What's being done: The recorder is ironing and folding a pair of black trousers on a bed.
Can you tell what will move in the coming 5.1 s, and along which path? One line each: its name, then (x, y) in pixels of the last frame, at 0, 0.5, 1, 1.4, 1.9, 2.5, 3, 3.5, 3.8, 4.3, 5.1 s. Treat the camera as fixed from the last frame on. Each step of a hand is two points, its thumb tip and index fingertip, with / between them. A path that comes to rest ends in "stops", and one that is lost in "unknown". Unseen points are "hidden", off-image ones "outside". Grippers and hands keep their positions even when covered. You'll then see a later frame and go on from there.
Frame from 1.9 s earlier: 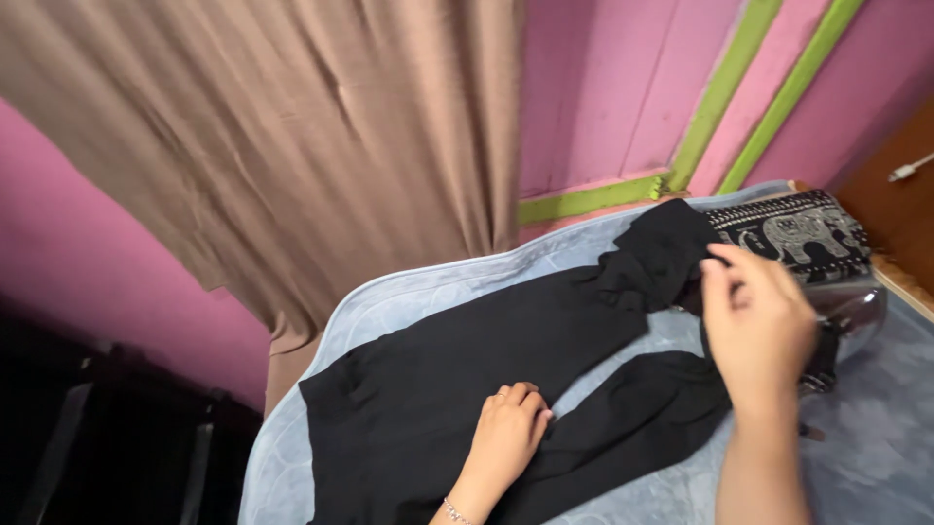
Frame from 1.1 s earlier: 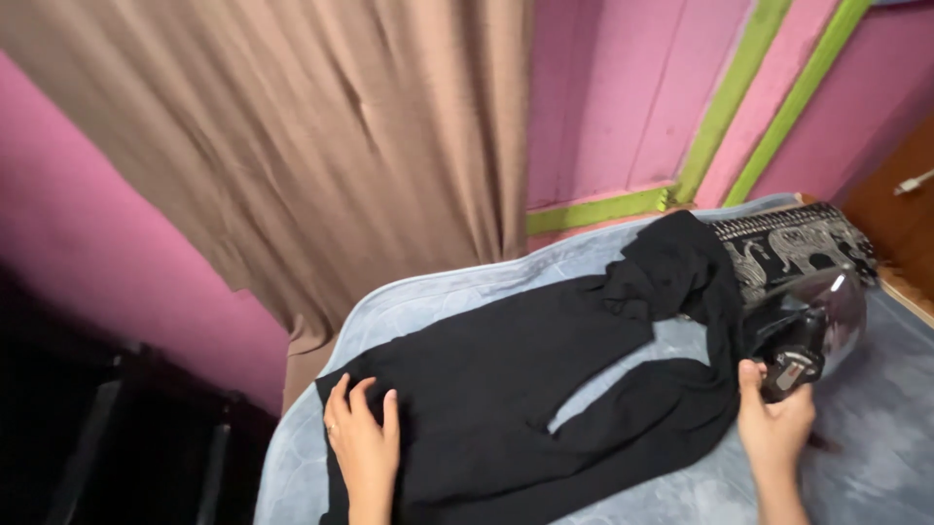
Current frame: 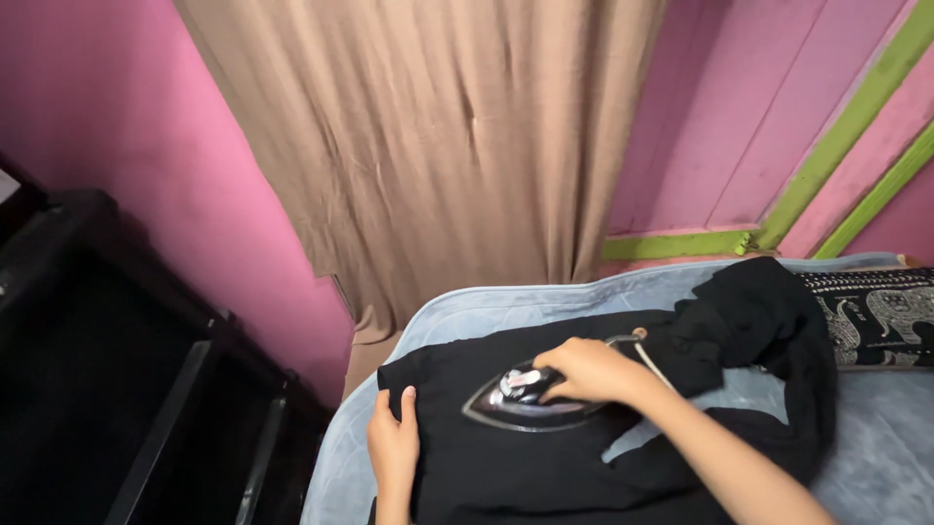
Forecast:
black and chrome clothes iron: (540, 397) (526, 408) (518, 402) (525, 383) (613, 374) (628, 391) (634, 396) (638, 358) (633, 397) (645, 354) (631, 370)
left hand: (411, 389)/(397, 395) (409, 387)/(400, 394) (411, 392)/(400, 396) (410, 392)/(401, 396) (405, 391)/(396, 403) (484, 394)/(462, 372) (530, 416)/(498, 379) (529, 420)/(502, 380) (529, 420)/(502, 381) (530, 420)/(504, 383) (529, 420)/(491, 383)
right hand: (546, 398)/(542, 370) (523, 410)/(509, 382) (507, 403)/(502, 375) (505, 375)/(509, 345) (594, 371)/(592, 341) (613, 389)/(605, 356) (623, 388)/(611, 348) (624, 332)/(643, 316) (630, 392)/(616, 351) (631, 327)/(659, 314) (623, 351)/(637, 323)

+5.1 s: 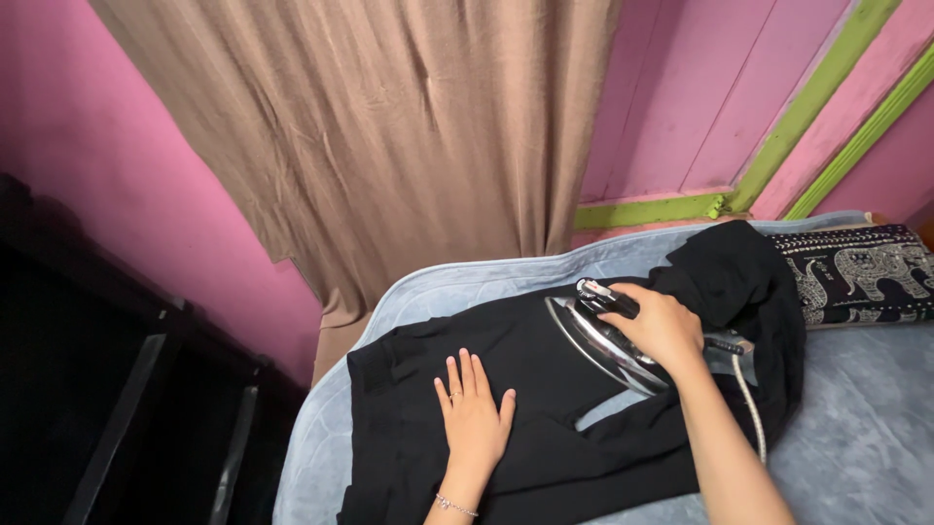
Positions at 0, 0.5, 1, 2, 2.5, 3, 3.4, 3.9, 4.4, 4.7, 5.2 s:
black and chrome clothes iron: (610, 338) (581, 352) (565, 358) (584, 379) (604, 333) (599, 352) (600, 348) (602, 350) (605, 375) (613, 354) (610, 372)
right hand: (601, 318)/(614, 290) (563, 341)/(567, 306) (550, 348)/(550, 311) (579, 373)/(559, 330) (591, 305)/(602, 275) (583, 342)/(584, 306) (590, 324)/(597, 295) (586, 326)/(606, 311) (597, 362)/(604, 328) (597, 331)/(614, 309) (602, 360)/(607, 328)

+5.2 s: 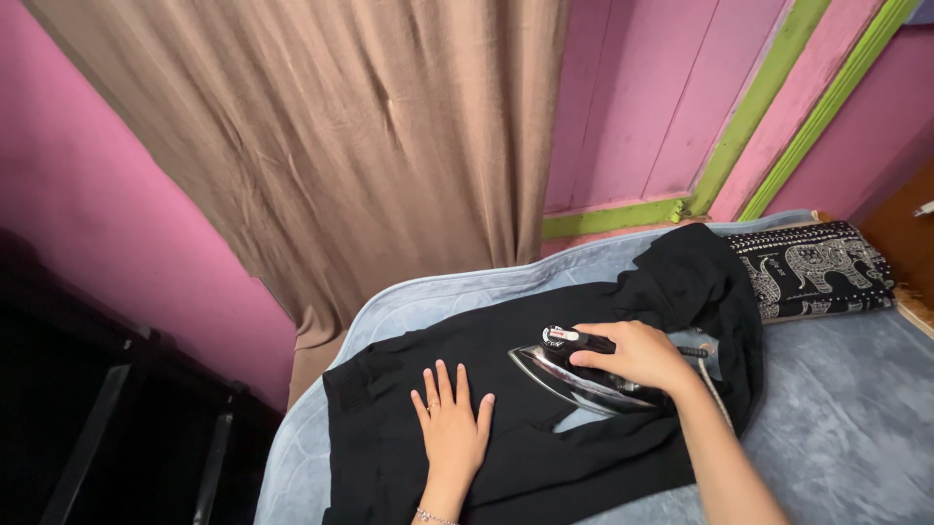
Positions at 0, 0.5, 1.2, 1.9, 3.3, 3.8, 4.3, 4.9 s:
black trousers: (528, 401) (528, 401) (569, 370) (504, 391) (514, 394) (499, 404) (509, 405) (512, 386)
black and chrome clothes iron: (584, 373) (595, 350) (611, 343) (757, 297) (790, 343) stops
left hand: (489, 398)/(457, 366) (505, 403)/(492, 375) (540, 438)/(533, 433) (288, 393)/(288, 423) (413, 377)/(404, 386) (344, 384)/(338, 382) (423, 392)/(405, 402) (291, 407)/(290, 432)
right hand: (575, 362)/(579, 331) (581, 321)/(599, 303) (609, 316)/(622, 299) (779, 303)/(798, 290) (744, 371)/(786, 381) (601, 311)/(595, 288) (673, 331)/(680, 309) (735, 295)/(740, 297)

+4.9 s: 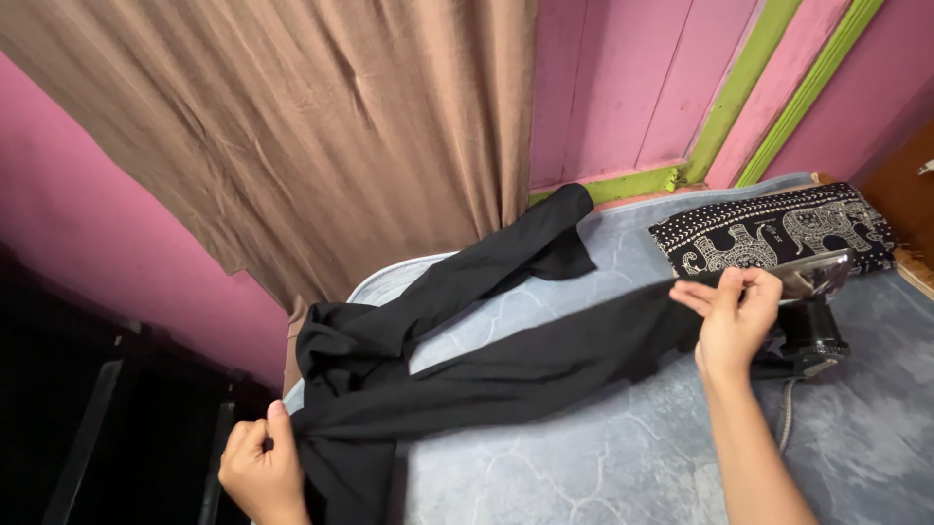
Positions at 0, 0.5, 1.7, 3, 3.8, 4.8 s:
black trousers: (467, 386) (464, 390) (460, 400) (456, 394) (465, 411) (460, 399)
left hand: (276, 403)/(277, 427) (364, 397)/(338, 411) (325, 418)/(314, 421) (348, 437)/(329, 433) (363, 434)/(352, 415) (405, 493)/(384, 457)
right hand: (727, 268)/(733, 270) (657, 294)/(652, 290) (651, 314)/(660, 317) (670, 245)/(660, 250) (628, 311)/(603, 293) (609, 422)/(597, 388)

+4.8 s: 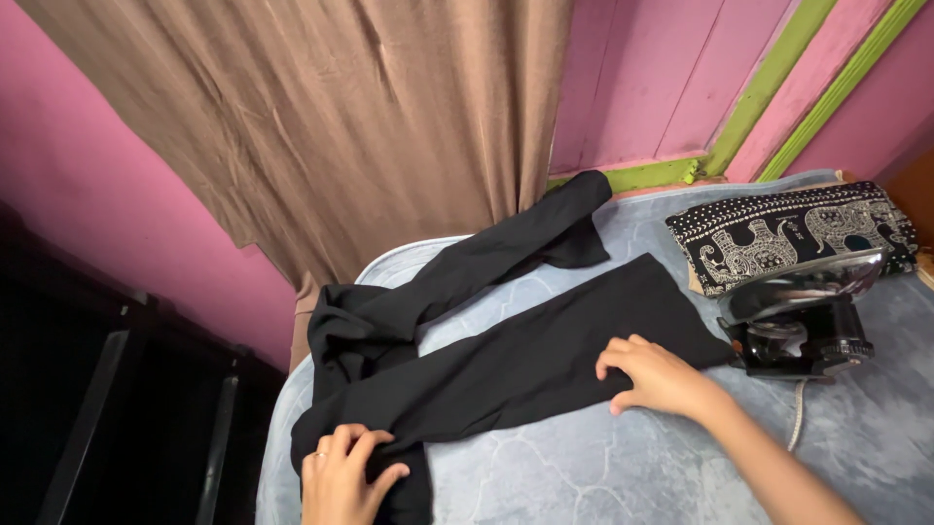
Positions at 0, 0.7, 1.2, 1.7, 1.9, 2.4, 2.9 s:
black trousers: (467, 382) (482, 428) (473, 395) (476, 373) stops
left hand: (408, 472)/(389, 436) (380, 420)/(372, 409) (371, 401)/(342, 422) (477, 433)/(458, 399) (519, 450)/(512, 405) (513, 450)/(493, 442) (506, 449)/(494, 434)
right hand: (614, 412)/(605, 377) (656, 381)/(648, 369) (609, 295)/(618, 290) (612, 326)/(606, 303) (640, 344)/(628, 322) (699, 372)/(692, 362) (706, 374)/(698, 365)

